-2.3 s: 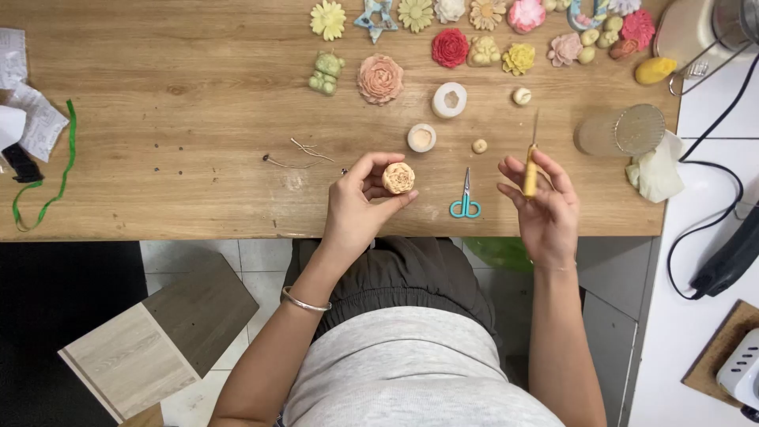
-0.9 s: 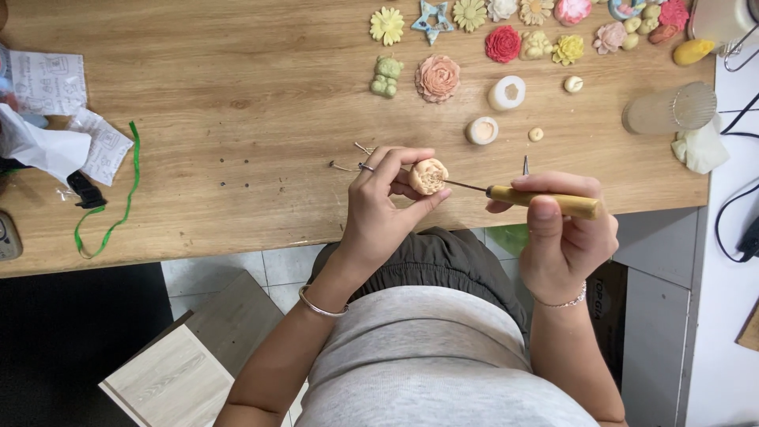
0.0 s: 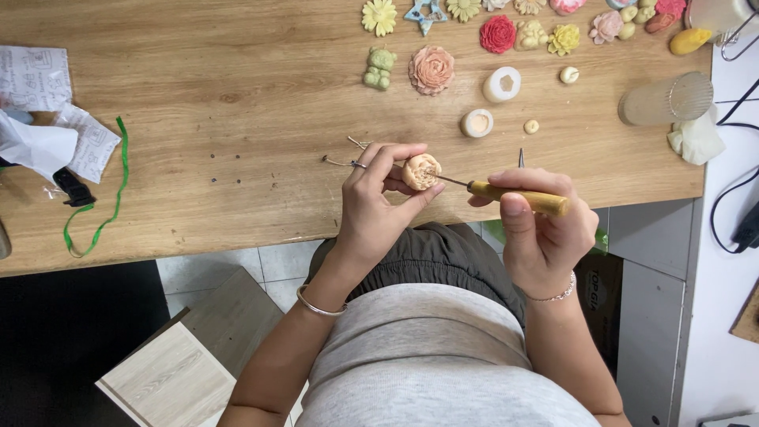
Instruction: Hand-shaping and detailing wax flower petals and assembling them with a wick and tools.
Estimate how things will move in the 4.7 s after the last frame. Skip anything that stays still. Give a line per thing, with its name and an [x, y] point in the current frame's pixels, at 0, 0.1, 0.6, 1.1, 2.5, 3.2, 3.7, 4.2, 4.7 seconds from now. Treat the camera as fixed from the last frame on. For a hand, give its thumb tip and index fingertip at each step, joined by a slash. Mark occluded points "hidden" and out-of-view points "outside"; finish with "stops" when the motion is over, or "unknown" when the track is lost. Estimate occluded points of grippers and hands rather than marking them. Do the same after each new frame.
peach wax peony bud: [421, 172] [422, 172] [420, 171] [421, 172] [422, 170] [423, 169] [422, 169] [400, 156] [385, 144]
wooden-handled awl: [496, 192] [494, 191] [490, 178] [468, 170] [456, 165] [434, 168] [440, 167] [576, 195] [496, 239]
left hand: [439, 185]/[424, 148] [439, 185]/[424, 147] [439, 183]/[423, 145] [439, 185]/[422, 145] [438, 184]/[423, 144] [437, 184]/[424, 142] [436, 183]/[421, 143] [421, 172]/[400, 135] [359, 138]/[408, 135]
right hand: [509, 192]/[506, 179] [505, 190]/[504, 178] [487, 186]/[486, 177] [463, 183]/[468, 176] [467, 175]/[469, 163] [456, 175]/[457, 170] [461, 172]/[462, 164] [644, 205]/[620, 184] [535, 228]/[530, 208]

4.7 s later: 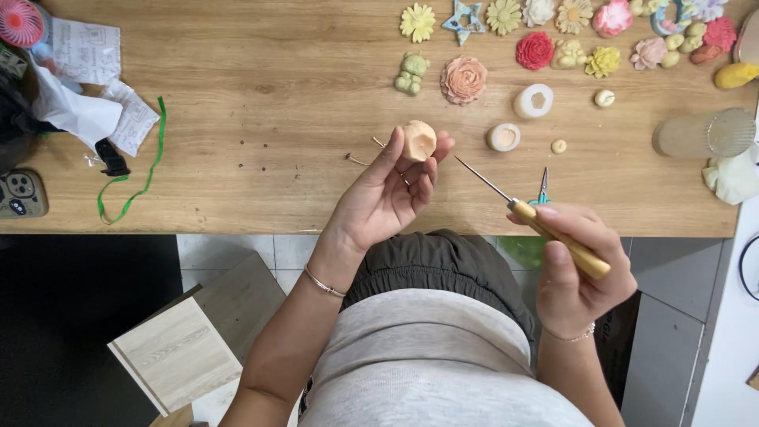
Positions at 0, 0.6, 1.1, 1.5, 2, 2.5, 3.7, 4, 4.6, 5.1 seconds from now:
peach wax peony bud: [416, 141] [355, 123] [332, 182] [335, 200] [336, 172] [337, 139] [393, 134] [396, 137] [399, 138] [409, 149]
wooden-handled awl: [529, 216] [478, 143] [448, 131] [422, 130] stops
short cream candle wick: [392, 131] [392, 131] [392, 131] [392, 131] [380, 126] [355, 107] [328, 103] [336, 106] [361, 125] hidden
left hand: [392, 133]/[439, 136] [361, 132]/[359, 115] [336, 186]/[334, 174] [336, 208]/[336, 194] [324, 174]/[342, 163] [323, 140]/[348, 130] [368, 132]/[410, 123] [375, 142]/[410, 124] [404, 160]/[405, 112] [425, 176]/[415, 121]
right hand: [558, 233]/[555, 214] [468, 198]/[465, 182] [448, 182]/[444, 167] [376, 142]/[371, 136] [399, 132]/[400, 126] [397, 122]/[404, 120] [407, 154]/[420, 151] [410, 157]/[421, 153] [426, 172]/[432, 157] [436, 169]/[446, 157]

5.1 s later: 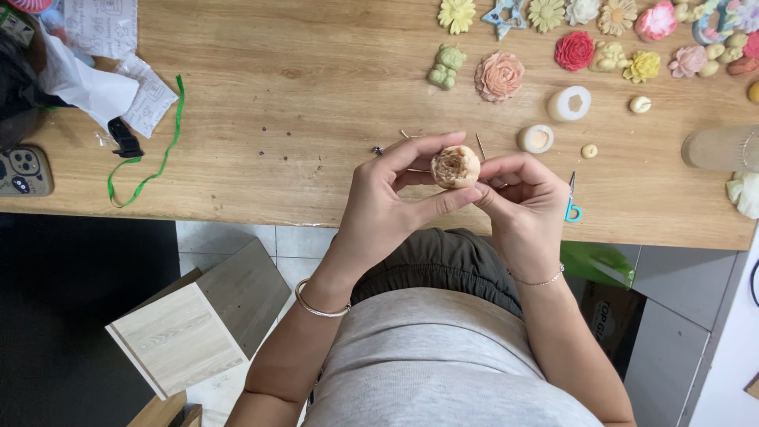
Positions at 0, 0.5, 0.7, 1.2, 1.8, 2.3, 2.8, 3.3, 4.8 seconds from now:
peach wax peony bud: [455, 167] [455, 168] [457, 169] [462, 170] [467, 174] [445, 142] [449, 149] [444, 158] [450, 168]
short cream candle wick: hidden hidden hidden hidden hidden [469, 161] [493, 175] [492, 169] [468, 178]
left hand: [472, 198]/[463, 138] [474, 192]/[461, 135] [475, 194]/[466, 138] [476, 195]/[468, 136] [480, 201]/[475, 138] [429, 156]/[453, 119] [437, 164]/[457, 122] [464, 183]/[459, 124] [468, 189]/[466, 132]
right hand: [471, 184]/[482, 172] [473, 182]/[482, 157] [472, 181]/[475, 161] [467, 190]/[461, 170] [457, 194]/[448, 173] [461, 179]/[480, 165] [480, 182]/[497, 182] [524, 171]/[543, 164] [472, 177]/[475, 166]

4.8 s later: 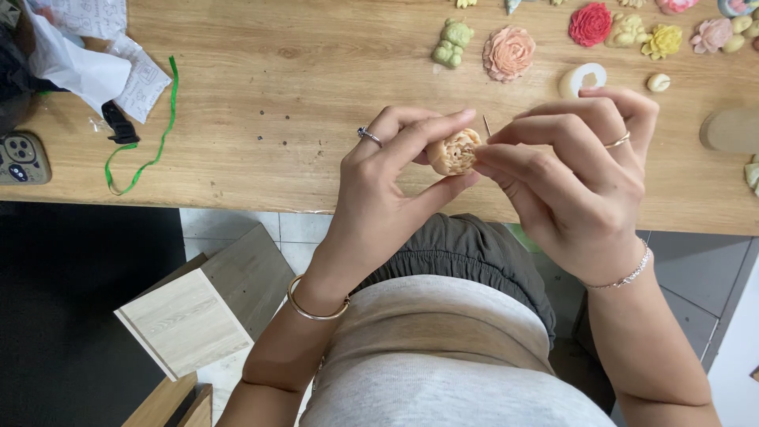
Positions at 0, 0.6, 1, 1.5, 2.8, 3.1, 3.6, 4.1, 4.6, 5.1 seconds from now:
peach wax peony bud: [455, 152] [462, 147] [448, 129] [453, 139] [471, 165] [469, 161] [467, 159] [465, 162] [466, 158] [471, 166]
short cream candle wick: [473, 149] [472, 143] [439, 108] [447, 115] [539, 171] [494, 168] [485, 166] [478, 169] [486, 163] [481, 170]
left hand: [474, 175]/[473, 114] [483, 177]/[473, 116] [431, 140]/[459, 109] [433, 142]/[469, 126] [485, 196]/[496, 131] [486, 191]/[488, 136] [478, 183]/[487, 133] [473, 183]/[493, 130] [481, 184]/[484, 133] [489, 193]/[495, 135]
right hand: [479, 162]/[482, 150] [512, 139]/[521, 114] [481, 172]/[501, 132] [461, 174]/[500, 137] [557, 153]/[555, 129] [513, 173]/[519, 165] [501, 178]/[505, 168] [489, 181]/[497, 160] [502, 177]/[506, 164] [491, 175]/[496, 164]

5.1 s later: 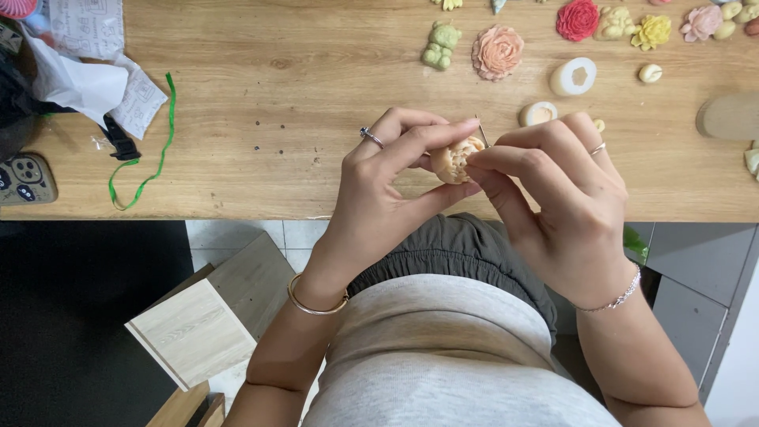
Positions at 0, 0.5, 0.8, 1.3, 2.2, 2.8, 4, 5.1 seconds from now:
peach wax peony bud: [457, 159] [459, 163] [447, 147] [433, 116] [458, 150] [456, 162] [465, 242] [690, 160]
short cream candle wick: [465, 163] [463, 164] [454, 142] [453, 135] [450, 124] [452, 135] hidden hidden
left hand: [478, 185]/[478, 127] [480, 188]/[480, 127] [460, 180]/[459, 114] [400, 102]/[461, 111] [443, 152]/[462, 159] [447, 169]/[465, 165] [448, 281]/[496, 226] [670, 189]/[701, 130]
right hand: [477, 167]/[479, 156] [473, 169]/[476, 152] [549, 124]/[550, 101] [472, 157]/[512, 110] [459, 174]/[519, 130] [450, 184]/[496, 137] [464, 254]/[492, 250] [689, 176]/[751, 160]

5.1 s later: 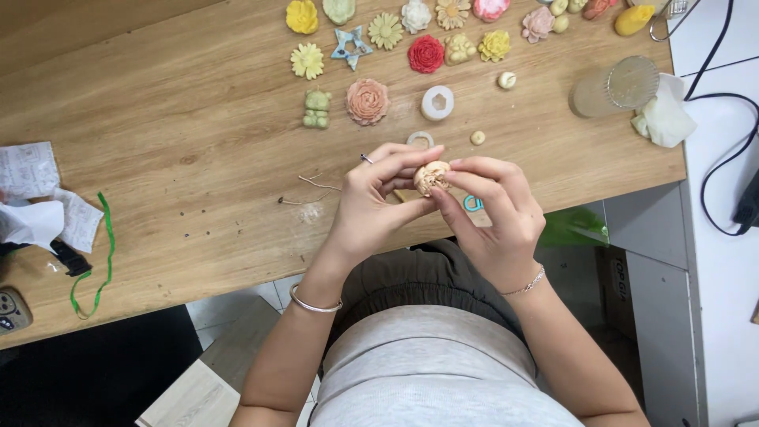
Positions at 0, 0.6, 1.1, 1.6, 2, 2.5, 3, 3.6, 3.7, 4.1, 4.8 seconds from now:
peach wax peony bud: [432, 178] [487, 142] [497, 114] stops
small white silicone mold with peach wax: [420, 142] [420, 142] [420, 142] [420, 142] [413, 135] [425, 158] [400, 163] [407, 164] [408, 164] [410, 163] [412, 157]
left hand: [439, 202]/[438, 149] [479, 160]/[485, 125] [421, 192]/[413, 169] [418, 173]/[398, 122] [425, 149]/[413, 116] [444, 175]/[419, 134] [392, 157]/[387, 148] [392, 152]/[393, 148] [392, 151]/[393, 150] [388, 147]/[390, 152] [388, 142]/[393, 146]
right hand: [436, 191]/[454, 173] [478, 157]/[497, 115] [490, 126]/[508, 95] [515, 143]/[531, 124] [471, 187]/[483, 177] [438, 158]/[437, 144] [407, 164]/[410, 149] [422, 153]/[414, 148] [421, 151]/[415, 147] [424, 149]/[424, 150] [431, 147]/[438, 132]

